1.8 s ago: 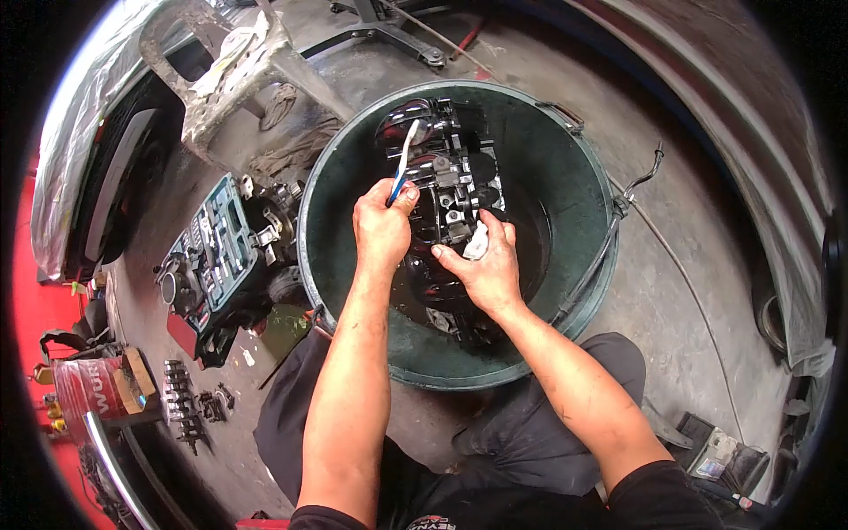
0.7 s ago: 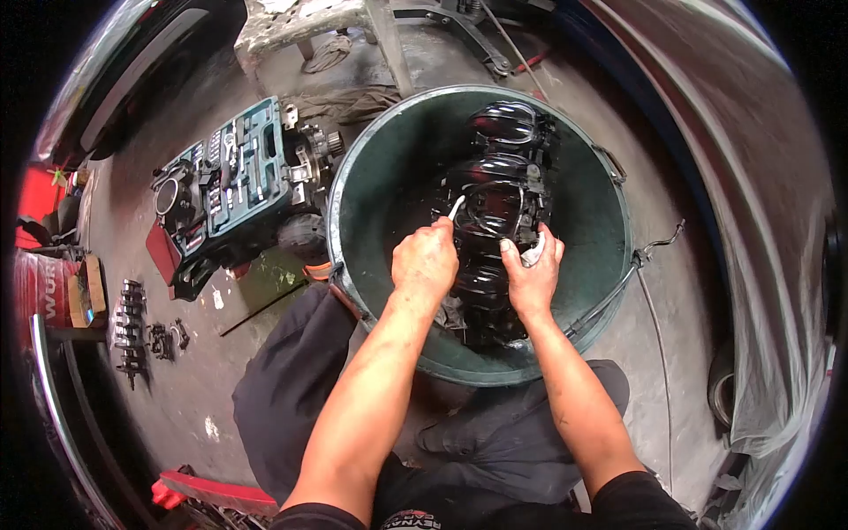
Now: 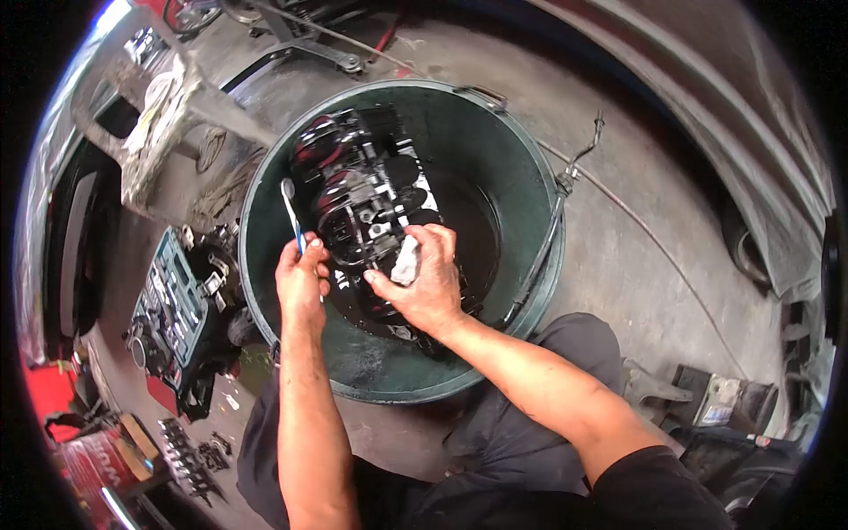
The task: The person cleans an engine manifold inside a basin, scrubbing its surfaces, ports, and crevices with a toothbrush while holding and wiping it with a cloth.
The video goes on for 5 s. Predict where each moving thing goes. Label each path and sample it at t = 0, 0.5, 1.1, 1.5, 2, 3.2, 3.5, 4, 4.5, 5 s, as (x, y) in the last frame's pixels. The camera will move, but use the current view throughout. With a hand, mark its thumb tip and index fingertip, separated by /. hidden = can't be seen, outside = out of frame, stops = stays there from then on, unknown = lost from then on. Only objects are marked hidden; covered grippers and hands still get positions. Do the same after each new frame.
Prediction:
black engine intake manifold: (371, 219) (381, 217) (373, 219) (378, 222) (382, 224) (415, 207) (429, 196) (434, 187) (433, 196) (393, 201)
blue and white toothbrush: (295, 223) (286, 218) (295, 231) (306, 212) (301, 220) (291, 244) (314, 232) (324, 218) (320, 222) (346, 229)
small white cloth: (405, 261) (379, 293) (383, 306) (450, 206) (448, 201) hidden hidden hidden hidden hidden
left hand: (318, 241)/(317, 239) (313, 235)/(316, 237) (319, 244)/(318, 237) (334, 240)/(331, 232) (325, 246)/(322, 238) (320, 252)/(319, 245) (330, 248)/(343, 262) (336, 243)/(348, 259) (321, 249)/(315, 234) (343, 251)/(323, 240)
right hand: (373, 278)/(414, 227) (370, 312)/(381, 261) (364, 308)/(375, 285) (439, 171)/(429, 187) (420, 164)/(404, 180) (428, 163)/(417, 177) (427, 161)/(420, 176) (429, 160)/(425, 175) (430, 162)/(427, 177) (435, 163)/(433, 179)

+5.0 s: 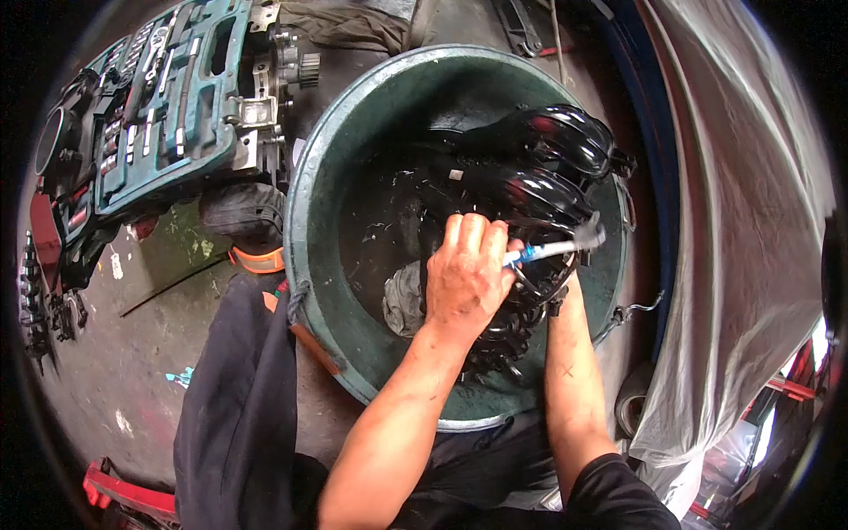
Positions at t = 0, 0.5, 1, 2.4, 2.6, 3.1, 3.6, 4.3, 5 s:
black engine intake manifold: (537, 228) (516, 233) (523, 247) (536, 260) (538, 262) (533, 258) (534, 256) (534, 249) (530, 249)
blue and white toothbrush: (549, 249) (528, 215) (521, 216) (447, 268) (473, 297) (516, 273) (527, 272) (543, 252) (396, 258)
small white cloth: hidden hidden (563, 274) (543, 291) (551, 289) (547, 287) (558, 281) (550, 282) (557, 284)
left hand: (507, 253)/(501, 225) (486, 239)/(479, 229) (492, 235)/(480, 230) (434, 303)/(425, 310) (452, 332)/(442, 340) (497, 309)/(476, 314) (506, 295)/(484, 302) (517, 274)/(493, 281) (383, 289)/(376, 281)
right hand: (562, 217)/(538, 218) (554, 211)/(536, 213) (588, 235)/(573, 240) (515, 309)/(569, 255) (521, 308)/(573, 253) (515, 305)/(567, 252) (525, 298)/(572, 252) (517, 300)/(570, 249) (525, 298)/(575, 250)

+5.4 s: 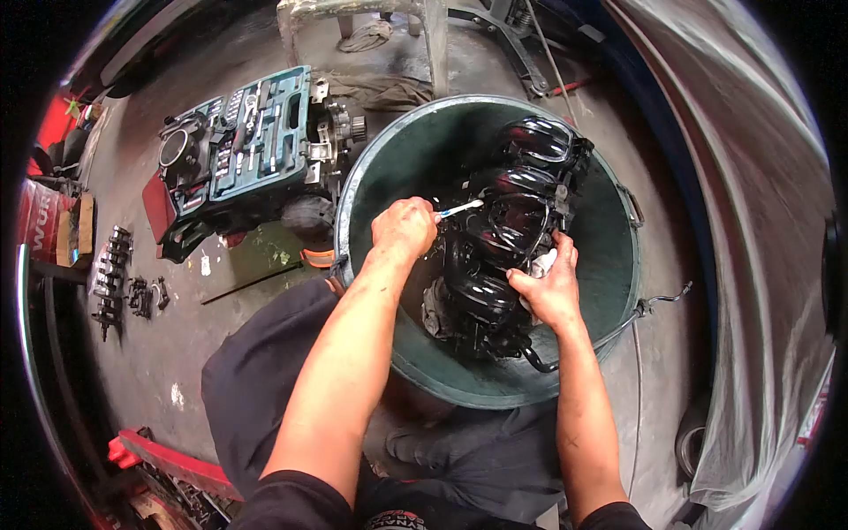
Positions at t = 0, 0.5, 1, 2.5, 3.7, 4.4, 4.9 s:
blue and white toothbrush: (453, 211) (491, 192) (507, 181) (515, 186) (419, 236) (452, 218) (481, 215)
left hand: (439, 213)/(428, 218) (475, 211)/(464, 225) (490, 189)/(476, 197) (493, 196)/(492, 187) (422, 254)/(419, 248) (439, 243)/(442, 232) (463, 239)/(463, 235)

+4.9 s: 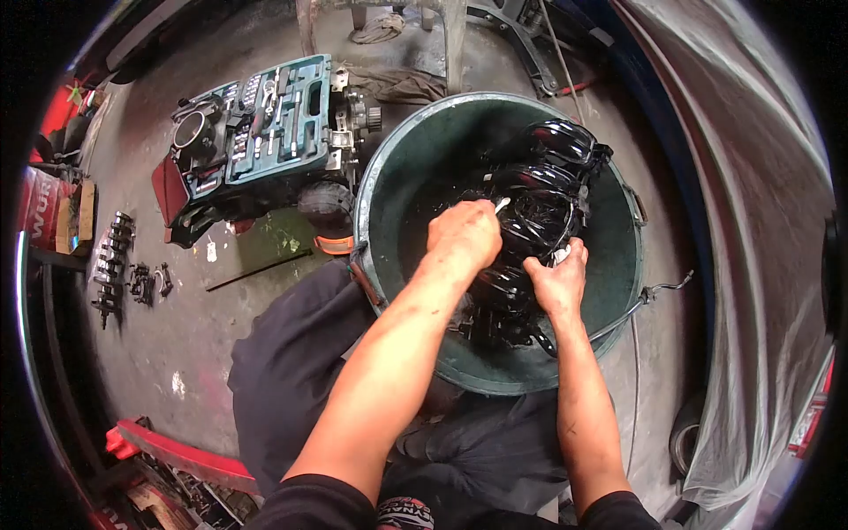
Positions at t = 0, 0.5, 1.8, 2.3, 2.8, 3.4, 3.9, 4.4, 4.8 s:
black engine intake manifold: (533, 232) (535, 230) (532, 226) (539, 229) (538, 227) (543, 219) (564, 226) stops
blue and white toothbrush: (500, 207) (495, 211) (491, 204) (494, 219) (444, 210) (454, 250) (502, 272) (594, 247) (584, 246)
left hand: (482, 229)/(481, 226) (476, 226)/(480, 212) (475, 229)/(470, 231) (479, 228)/(468, 232) (435, 236)/(423, 230) (442, 271)/(440, 248) (486, 310)/(487, 282) (586, 278)/(575, 264) (585, 294)/(574, 273)
right hand: (532, 259)/(571, 238) (532, 260)/(571, 239) (526, 258)/(564, 237) (533, 259)/(571, 240) (534, 261)/(568, 243) (539, 263)/(571, 234) (539, 268)/(573, 241) (542, 251)/(559, 238) (532, 259)/(544, 242)

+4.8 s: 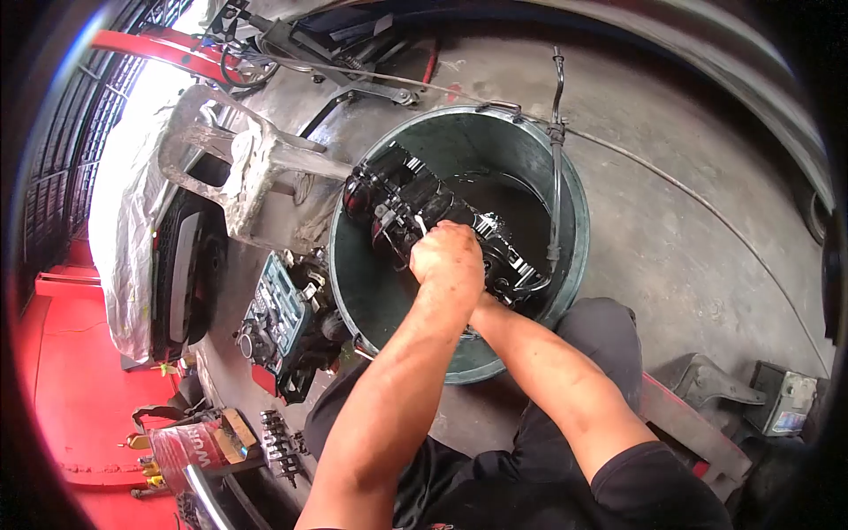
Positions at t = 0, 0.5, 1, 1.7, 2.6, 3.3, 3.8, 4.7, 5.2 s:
black engine intake manifold: (427, 219) (426, 222) (423, 227) (437, 229) (446, 232) (448, 226) (441, 225) (450, 223) (451, 227)
blue and white toothbrush: (423, 228) (419, 222) (360, 187) (394, 192) (404, 200) (435, 181) (430, 198) (451, 195) (444, 211)
left hand: (465, 253)/(446, 246) (446, 242)/(435, 244) (322, 198)/(331, 188) (388, 160)/(385, 163) (410, 156)/(404, 158) (414, 196)/(408, 195) (408, 211)/(411, 203) (438, 217)/(430, 214) (420, 224)/(425, 219)

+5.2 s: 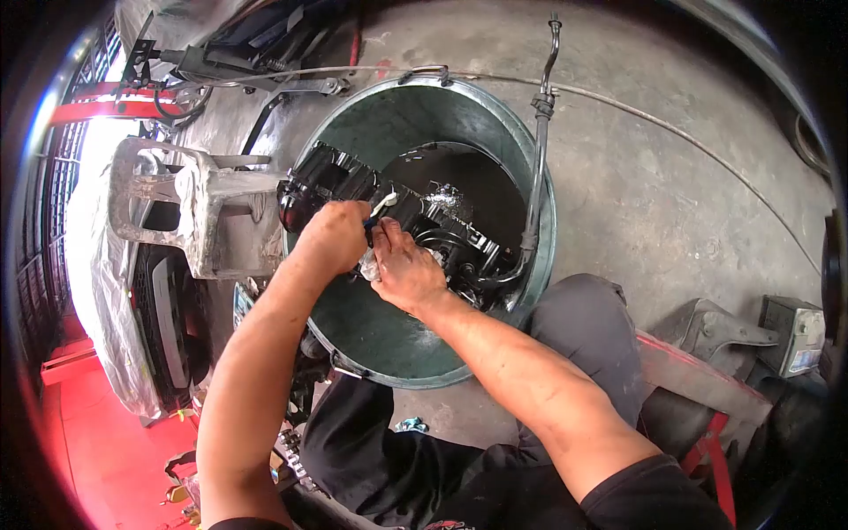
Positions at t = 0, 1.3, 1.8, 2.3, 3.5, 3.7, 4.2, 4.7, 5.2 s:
black engine intake manifold: (395, 223) (385, 222) (390, 225) (404, 222) (397, 222) (392, 217) (367, 219) (379, 217) (400, 214)
blue and white toothbrush: (379, 209) (384, 208) (385, 225) (412, 195) (351, 182) (338, 179) (397, 284) (341, 303) (387, 176)
small white cloth: (370, 266) hidden (390, 266) (390, 277) (394, 276) (398, 267) stops
left hand: (355, 231)/(361, 223) (374, 240)/(366, 237) (358, 251)/(362, 241) (386, 221)/(385, 216) (405, 213)/(402, 209) (310, 225)/(313, 202) (405, 315)/(405, 315) (327, 334)/(327, 316) (393, 205)/(382, 206)
right hand: (377, 280)/(379, 230) (372, 278)/(370, 221) (413, 265)/(402, 235) (408, 274)/(406, 264) (411, 269)/(412, 262) (419, 271)/(413, 250) stops

